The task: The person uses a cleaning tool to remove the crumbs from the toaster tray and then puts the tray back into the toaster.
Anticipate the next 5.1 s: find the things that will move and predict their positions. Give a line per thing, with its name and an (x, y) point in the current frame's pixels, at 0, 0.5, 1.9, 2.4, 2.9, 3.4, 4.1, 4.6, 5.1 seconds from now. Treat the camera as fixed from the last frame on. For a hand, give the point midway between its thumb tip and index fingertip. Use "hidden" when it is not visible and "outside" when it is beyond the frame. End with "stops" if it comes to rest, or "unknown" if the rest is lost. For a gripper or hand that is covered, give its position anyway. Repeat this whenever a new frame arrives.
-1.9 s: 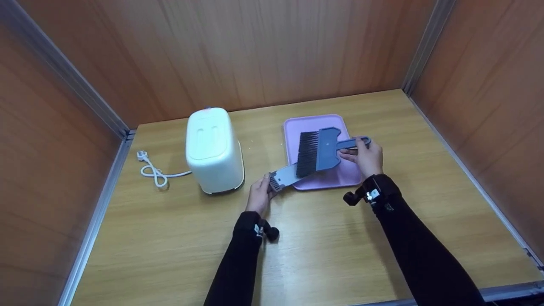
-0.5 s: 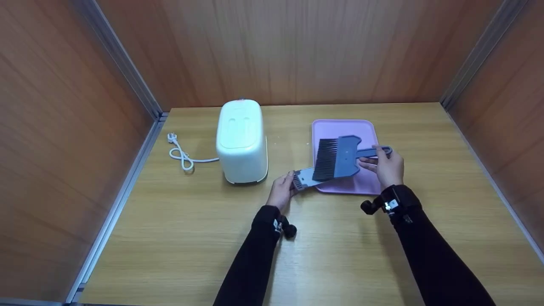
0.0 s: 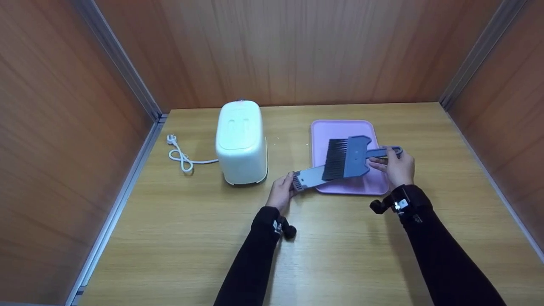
blue-gray hand brush: (356, 156) (371, 157) (383, 150) (360, 151) (333, 154) (337, 157) (353, 158) (364, 156) (369, 153)
gray metal crumb tray: (314, 177) (316, 176) (318, 175) (317, 177) (312, 182) (303, 178) (314, 177) stops
right hand: (381, 148) (398, 147) (412, 142) (389, 143) (358, 142) (361, 143) (377, 144) (388, 141) (393, 138)

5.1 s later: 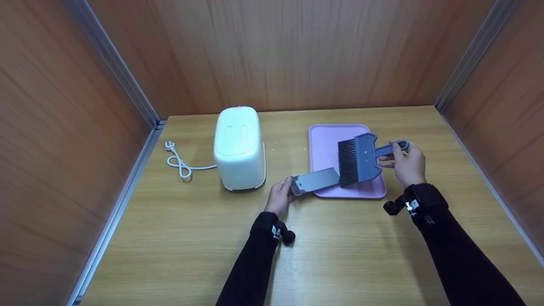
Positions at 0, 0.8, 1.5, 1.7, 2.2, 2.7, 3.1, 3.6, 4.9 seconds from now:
blue-gray hand brush: (366, 157) (377, 149) (355, 150) (361, 150) (367, 151) (367, 154) (369, 154) (367, 149) (333, 163)
gray metal crumb tray: (315, 181) (316, 180) (316, 181) (316, 180) (316, 180) (316, 181) (316, 181) (316, 180) (299, 183)
right hand: (389, 142) (404, 136) (380, 141) (387, 142) (390, 140) (389, 140) (392, 140) (393, 137) (357, 150)

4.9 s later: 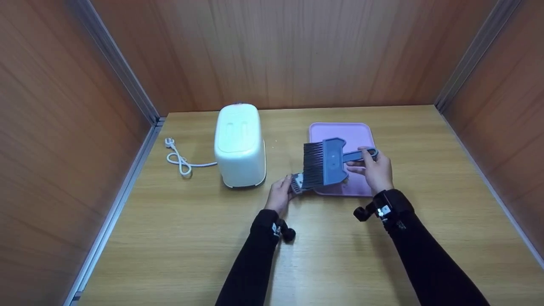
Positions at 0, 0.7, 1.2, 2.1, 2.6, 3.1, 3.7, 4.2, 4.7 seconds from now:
blue-gray hand brush: (333, 162) (348, 161) (359, 156) (367, 154) (371, 145) (347, 149) (342, 155) (360, 156) (365, 153)
gray metal crumb tray: (299, 181) (311, 180) (314, 179) (316, 179) (316, 178) (315, 180) (308, 181) (315, 179) (316, 178)
right hand: (357, 149) (372, 146) (383, 141) (391, 139) (395, 134) (373, 139) (367, 142) (384, 139) (386, 138)

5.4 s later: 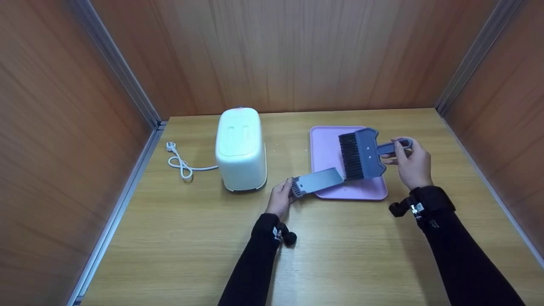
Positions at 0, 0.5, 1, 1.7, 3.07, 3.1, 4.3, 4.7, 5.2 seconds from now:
blue-gray hand brush: (368, 154) (365, 145) (365, 149) (365, 156) (338, 154) (338, 155) (365, 159) (370, 157) (381, 154)
right hand: (390, 140) (394, 135) (390, 140) (385, 142) (362, 144) (362, 144) (389, 144) (393, 141) (405, 140)

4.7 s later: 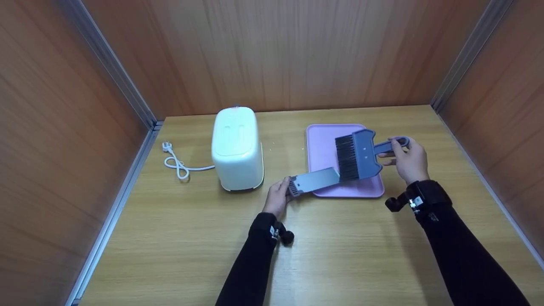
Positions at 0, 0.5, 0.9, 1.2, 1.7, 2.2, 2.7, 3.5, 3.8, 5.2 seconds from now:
blue-gray hand brush: (366, 155) (376, 151) (388, 146) (413, 146) (426, 159) (425, 169) (422, 171) (416, 169) stops
right hand: (388, 138) (399, 138) (420, 138) (441, 152) (452, 175) (447, 183) (431, 186) (427, 193) (425, 199) (424, 194)

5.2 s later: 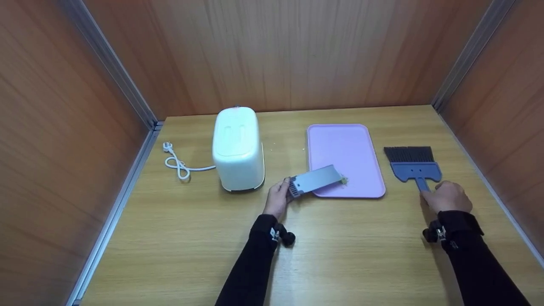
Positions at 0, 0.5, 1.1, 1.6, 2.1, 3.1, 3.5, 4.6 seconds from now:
gray metal crumb tray: (314, 180) (315, 176) (325, 168) (318, 162) (317, 163) (322, 169) (322, 173) (280, 207)
left hand: (288, 181) (288, 178) (299, 174) (309, 179) (309, 184) (216, 145) (211, 135) (215, 139)
right hand: (425, 194) (395, 185) (336, 186) (319, 180) (322, 180) (329, 185) (329, 188) (292, 222)

